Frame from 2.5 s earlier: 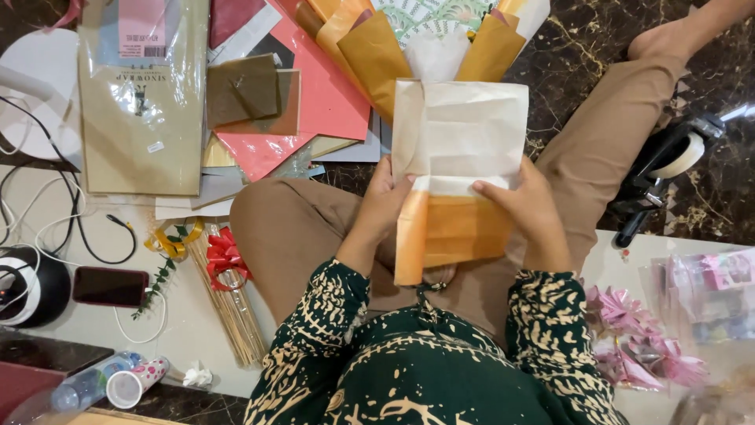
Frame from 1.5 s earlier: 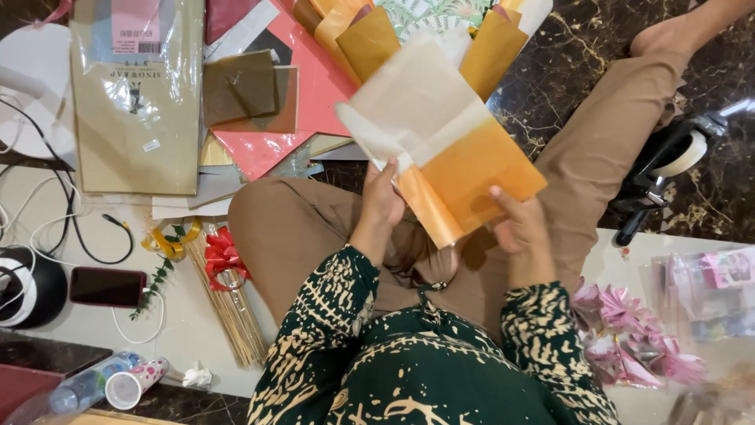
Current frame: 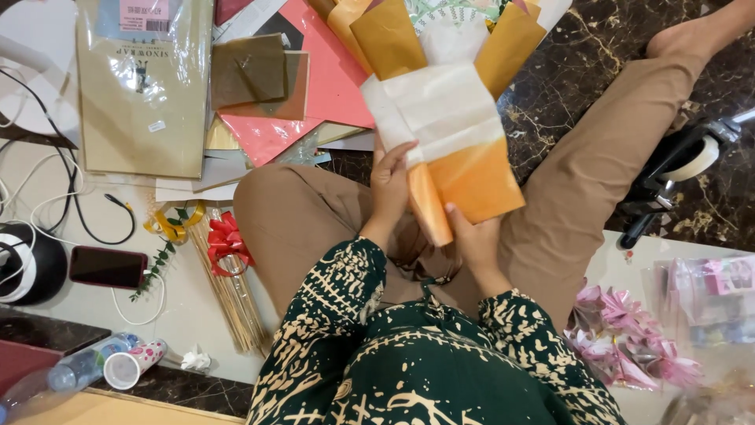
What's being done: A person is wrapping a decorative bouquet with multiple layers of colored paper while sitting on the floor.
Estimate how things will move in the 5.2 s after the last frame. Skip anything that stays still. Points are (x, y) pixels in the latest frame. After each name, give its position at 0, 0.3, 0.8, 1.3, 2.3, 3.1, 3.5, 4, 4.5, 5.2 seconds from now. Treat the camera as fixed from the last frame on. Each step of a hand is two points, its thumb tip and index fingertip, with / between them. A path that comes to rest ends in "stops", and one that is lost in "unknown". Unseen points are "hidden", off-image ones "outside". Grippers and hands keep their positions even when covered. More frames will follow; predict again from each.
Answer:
orange and white wrapping paper sheet: (446, 149) (452, 153) (433, 150) (450, 152) (445, 156) (449, 150) (461, 166) (456, 169) (464, 166) (460, 155)
left hand: (407, 162)/(419, 144) (421, 173)/(412, 140) (411, 183)/(415, 139) (409, 182)/(412, 134) (417, 168)/(416, 139) (419, 164)/(411, 135) (432, 175)/(432, 145) (435, 173)/(440, 144) (424, 178)/(436, 142) (443, 179)/(452, 145)
right hand: (448, 209)/(477, 186) (489, 195)/(509, 183) (428, 221)/(428, 200) (505, 195)/(516, 164) (473, 163)/(495, 127) (482, 189)/(496, 169) (485, 170)/(491, 167) (480, 171)/(478, 174) (485, 171)/(488, 162) (454, 176)/(469, 155)

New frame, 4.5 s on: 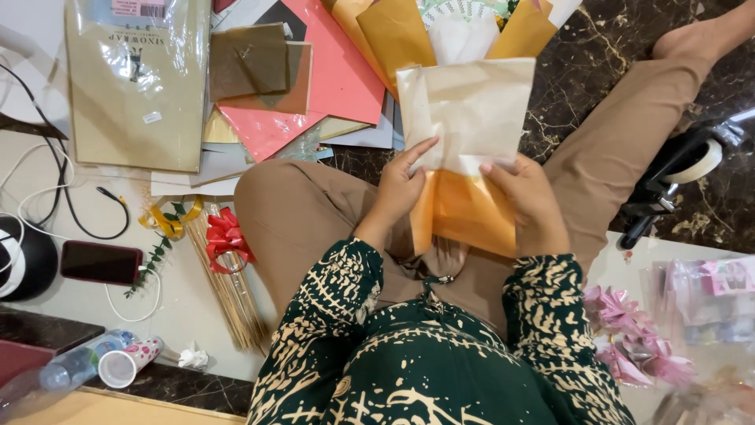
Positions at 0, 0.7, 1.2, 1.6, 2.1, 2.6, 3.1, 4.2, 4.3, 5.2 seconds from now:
orange and white wrapping paper sheet: (465, 162) (461, 150) (455, 180) (438, 216) (444, 207) (453, 167) (429, 132) (452, 165) (467, 166) (463, 166)
left hand: (424, 174)/(437, 137) (444, 175)/(454, 141) (439, 190)/(451, 158) (426, 222)/(448, 199) (423, 218)/(451, 174) (433, 179)/(456, 165) (416, 134)/(401, 105) (447, 169)/(454, 149) (459, 169)/(461, 141) (459, 172)/(443, 151)
right hand: (486, 167)/(488, 158) (455, 172)/(470, 150) (538, 169)/(517, 131) (514, 189)/(494, 159) (529, 130)/(520, 137) (480, 145)/(491, 134) (478, 206)/(487, 155) (475, 181)/(484, 152) (454, 181)/(473, 157) (464, 180)/(472, 166)

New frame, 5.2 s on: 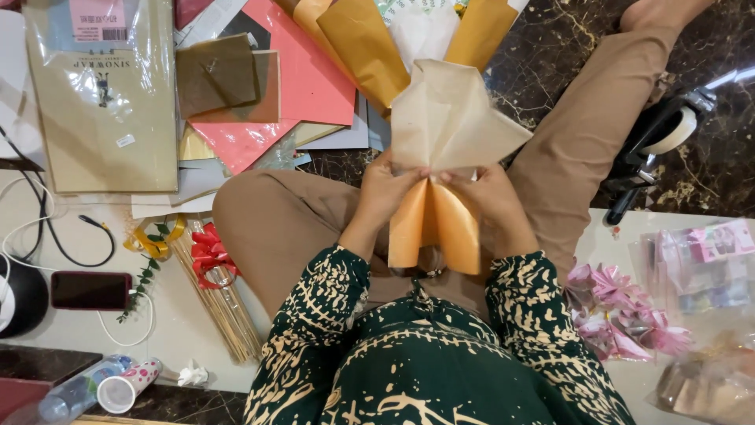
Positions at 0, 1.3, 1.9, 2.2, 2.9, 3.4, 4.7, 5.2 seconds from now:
orange and white wrapping paper sheet: (440, 168) (434, 175) (434, 178) (433, 178) (428, 174) (434, 168) (437, 186) (369, 124)
left hand: (436, 173)/(419, 155) (427, 181)/(417, 170) (431, 179)/(425, 173) (435, 182)/(430, 173) (428, 174)/(417, 171) (422, 172)/(415, 172) (427, 186)/(418, 180) (364, 128)/(362, 129)
right hand: (443, 180)/(449, 166) (436, 182)/(450, 159) (434, 177)/(443, 168) (430, 176)/(442, 167) (429, 180)/(442, 166) (439, 175)/(443, 166) (425, 150)/(492, 68) (395, 220)/(403, 190)

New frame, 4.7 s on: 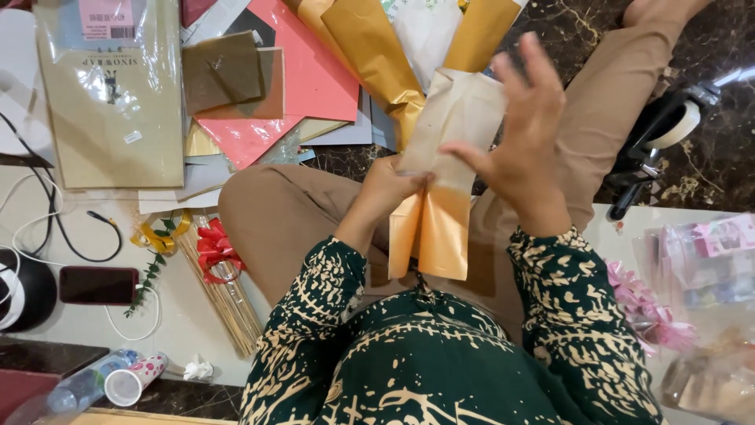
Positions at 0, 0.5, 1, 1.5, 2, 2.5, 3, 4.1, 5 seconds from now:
orange and white wrapping paper sheet: (441, 179) (373, 118) (380, 136) (433, 167) (526, 114) (437, 110) (448, 128) (445, 118) (436, 125)
left hand: (431, 179)/(422, 174) (369, 121)/(366, 122) (393, 136)/(385, 131) (430, 175)/(425, 163) (399, 151)/(387, 130) (431, 122)/(402, 99) (419, 132)/(404, 128) (425, 122)/(405, 119) (412, 133)/(394, 131)
right hand: (429, 142)/(498, 57) (399, 214)/(407, 184) (397, 173)/(388, 164) (440, 163)/(426, 156) (518, 130)/(534, 102) (435, 120)/(447, 103) (451, 136)/(462, 108) (463, 111)/(468, 103) (455, 124)/(471, 116)

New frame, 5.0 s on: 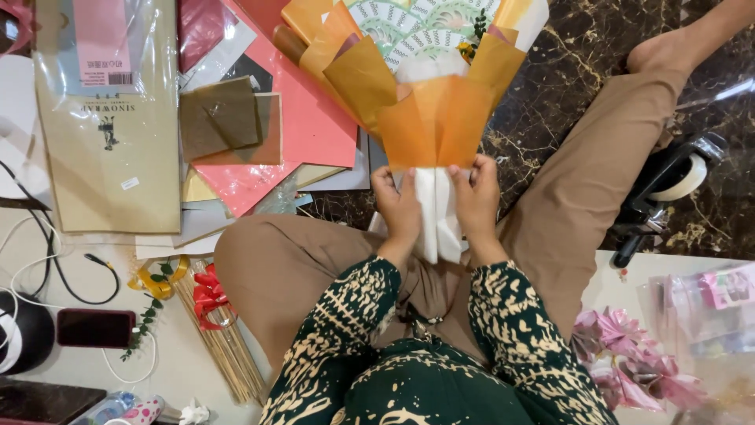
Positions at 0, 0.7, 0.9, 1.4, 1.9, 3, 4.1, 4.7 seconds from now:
orange and white wrapping paper sheet: (434, 163) (441, 142) (437, 139) (434, 147) (438, 145) (438, 140) (438, 138) (436, 134)
left hand: (411, 170)/(394, 168) (412, 145)/(397, 142) (415, 140)/(396, 136) (415, 147)/(391, 141) (418, 144)/(425, 132) (453, 162)/(460, 136) (459, 162)/(457, 130) (461, 162)/(450, 127)
right hand: (451, 162)/(466, 155) (455, 140)/(478, 127) (449, 138)/(471, 124) (446, 148)/(470, 133) (448, 148)/(456, 130) (456, 171)/(460, 145) (448, 218)/(467, 200) (459, 220)/(461, 206)

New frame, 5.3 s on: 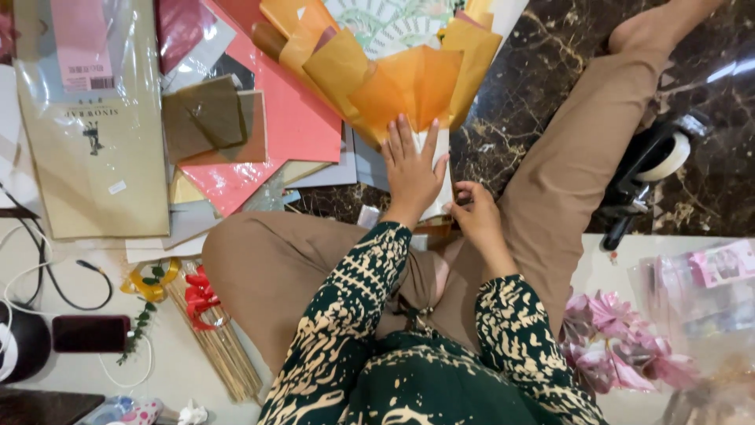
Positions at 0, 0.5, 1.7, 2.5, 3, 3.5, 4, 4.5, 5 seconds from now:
orange and white wrapping paper sheet: (416, 128) (418, 130) (422, 129) (432, 138) (431, 140) (442, 148) (447, 158) (443, 166) (425, 170)
left hand: (449, 154)/(436, 121) (447, 158)/(437, 124) (447, 160)/(443, 127) (422, 169)/(423, 126) (418, 158)/(398, 146) (415, 164)/(411, 156) (420, 177)/(420, 175) (417, 185)/(412, 183) (411, 184)/(408, 184)
right hand: (449, 207)/(459, 188) (451, 66)/(424, 52) (450, 158)/(454, 139) (441, 155)/(455, 139) (441, 155)/(457, 143) (438, 169)/(449, 159) (453, 182)/(469, 170) (455, 188)/(472, 176) (435, 191)/(444, 164)

